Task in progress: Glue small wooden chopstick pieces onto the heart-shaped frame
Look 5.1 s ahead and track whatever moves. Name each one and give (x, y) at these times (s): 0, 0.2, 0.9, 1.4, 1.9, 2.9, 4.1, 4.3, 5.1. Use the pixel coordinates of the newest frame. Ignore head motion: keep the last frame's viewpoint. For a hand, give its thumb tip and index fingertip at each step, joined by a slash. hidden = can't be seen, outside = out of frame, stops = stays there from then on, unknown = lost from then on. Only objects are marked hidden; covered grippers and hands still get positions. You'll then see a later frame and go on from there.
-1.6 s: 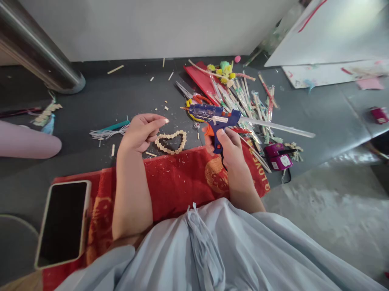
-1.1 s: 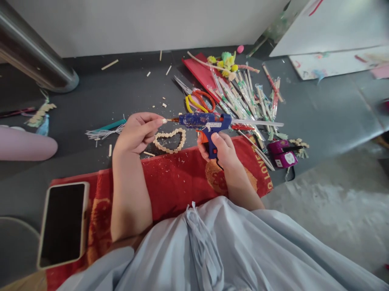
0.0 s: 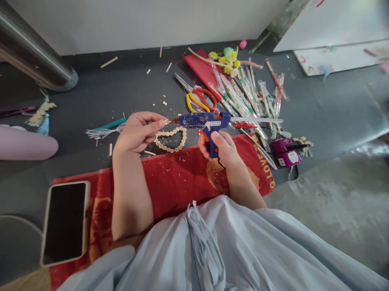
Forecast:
blue hot glue gun: (207, 122) (208, 122) (225, 127) (219, 140) stops
small wooden chopstick piece: (167, 121) (167, 121) (160, 113) (159, 114) (158, 116) (161, 116) (164, 117) stops
small wooden chopstick piece: (165, 103) (165, 103) (165, 103) (165, 103) (164, 105) (168, 115) (163, 118) stops
left hand: (168, 125)/(165, 123) (168, 123)/(164, 123) (163, 116)/(159, 116) (162, 115)/(158, 116) (159, 118)/(157, 118) (161, 117)/(160, 118) (166, 118)/(162, 121) (167, 118)/(163, 121) (169, 119)/(162, 122)
right hand: (211, 131)/(204, 146) (211, 131)/(205, 144) (220, 136)/(224, 128) (226, 136)/(225, 126) (169, 106)/(170, 105) (170, 117)/(171, 111) (165, 121)/(167, 118) stops

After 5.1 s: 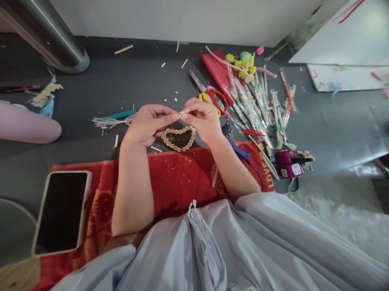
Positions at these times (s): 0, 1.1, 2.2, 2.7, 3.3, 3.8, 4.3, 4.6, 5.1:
left hand: (184, 115)/(175, 118) (179, 110)/(175, 111) (182, 112)/(177, 109) (183, 112)/(177, 112) (180, 113)/(173, 111) (181, 115)/(175, 112) stops
right hand: (179, 118)/(179, 116) (179, 110)/(178, 111) (178, 110)/(180, 111) (178, 111)/(179, 112) (178, 109)/(186, 103) (191, 99)/(198, 107) (210, 101)/(212, 106) (208, 105)/(211, 103) (208, 100)/(211, 108)

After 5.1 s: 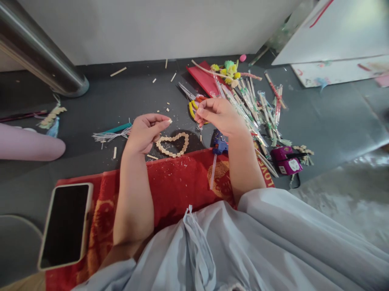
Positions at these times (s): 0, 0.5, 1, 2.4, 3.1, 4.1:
small wooden chopstick piece: (170, 120) (171, 122) (170, 126) (172, 131) (164, 128) (158, 117)
left hand: (172, 125)/(168, 122) (173, 126)/(170, 123) (171, 129)/(167, 127) (173, 135)/(170, 133) (166, 131)/(165, 129) (158, 120)/(155, 121)
right hand: (192, 110)/(198, 116) (198, 111)/(202, 119) (208, 120)/(208, 123) (193, 121)/(195, 126) (184, 125)/(184, 129) (209, 127)/(211, 129)

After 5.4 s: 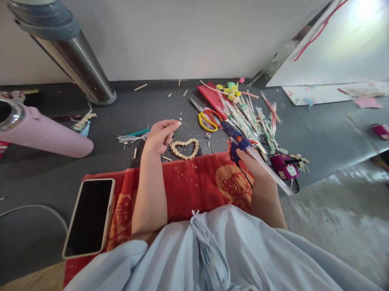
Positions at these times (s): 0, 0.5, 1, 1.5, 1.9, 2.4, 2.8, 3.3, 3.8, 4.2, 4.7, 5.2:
blue hot glue gun: (237, 139) (208, 104) (197, 112) (201, 111) (200, 111) (215, 103) (209, 106) (199, 113) (202, 110) (223, 102) (213, 105) (208, 111)
small wooden chopstick piece: (180, 123) (182, 124) (184, 128) (183, 129) (183, 130) (180, 127) (179, 128) (182, 128) (184, 129) (174, 123) (182, 126) (189, 129)
left hand: (180, 126)/(177, 125) (183, 127)/(180, 126) (187, 130)/(179, 132) (185, 129)/(173, 133) (185, 130)/(174, 134) (183, 127)/(178, 131) (184, 127)/(176, 131) (187, 129)/(176, 132) (187, 129)/(178, 131) (178, 120)/(173, 127) (187, 128)/(175, 130) (193, 131)/(185, 132)
right hand: (234, 149)/(227, 146) (185, 132)/(194, 115) (182, 129)/(190, 119) (183, 127)/(193, 117) (183, 126)/(189, 119) (198, 116)/(203, 109) (197, 119)/(201, 113) (188, 134)/(191, 123) (189, 129)/(194, 120) (208, 115)/(214, 112) (193, 124)/(199, 115) (191, 128)/(196, 123)

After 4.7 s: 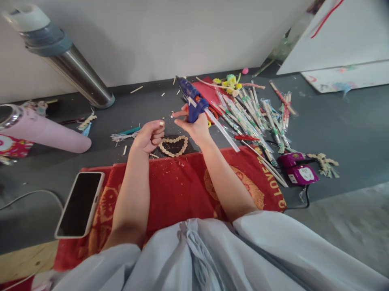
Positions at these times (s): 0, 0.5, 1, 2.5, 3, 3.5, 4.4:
blue hot glue gun: (194, 99) (184, 101) (182, 101) (178, 102) (157, 109) stops
small wooden chopstick piece: (162, 123) (170, 126) (171, 127) (158, 119) (145, 115) stops
left hand: (166, 124)/(156, 128) (173, 128)/(168, 129) (172, 128)/(167, 128) (161, 118)/(152, 125) (145, 112)/(143, 119) (147, 116)/(144, 120) (147, 114)/(145, 119)
right hand: (174, 120)/(181, 111) (169, 124)/(177, 120) (169, 125)/(175, 125) (173, 120)/(174, 121) (168, 127)/(171, 134) (168, 129)/(173, 138) (168, 127)/(174, 137)

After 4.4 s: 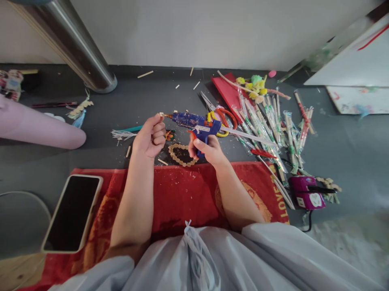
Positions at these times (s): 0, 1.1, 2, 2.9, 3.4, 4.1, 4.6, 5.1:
blue hot glue gun: (196, 124) (236, 153) stops
small wooden chopstick piece: (161, 115) (155, 110) (154, 110) (165, 116) (168, 118) stops
small wooden chopstick piece: (185, 117) (185, 117) (184, 117) (173, 122) (173, 120) stops
left hand: (160, 112)/(159, 120) (152, 112)/(153, 115) (153, 110)/(151, 116) (167, 115)/(159, 123) (169, 117)/(162, 123) (171, 116)/(162, 124) (171, 116)/(164, 122) (172, 114)/(165, 121)
right hand: (192, 139)/(192, 147) (238, 162)/(243, 152) (188, 118)/(187, 118) (173, 126)/(177, 121) (173, 122)/(175, 115) (173, 119)/(175, 118) (179, 120)/(174, 117) (178, 121)/(175, 111)

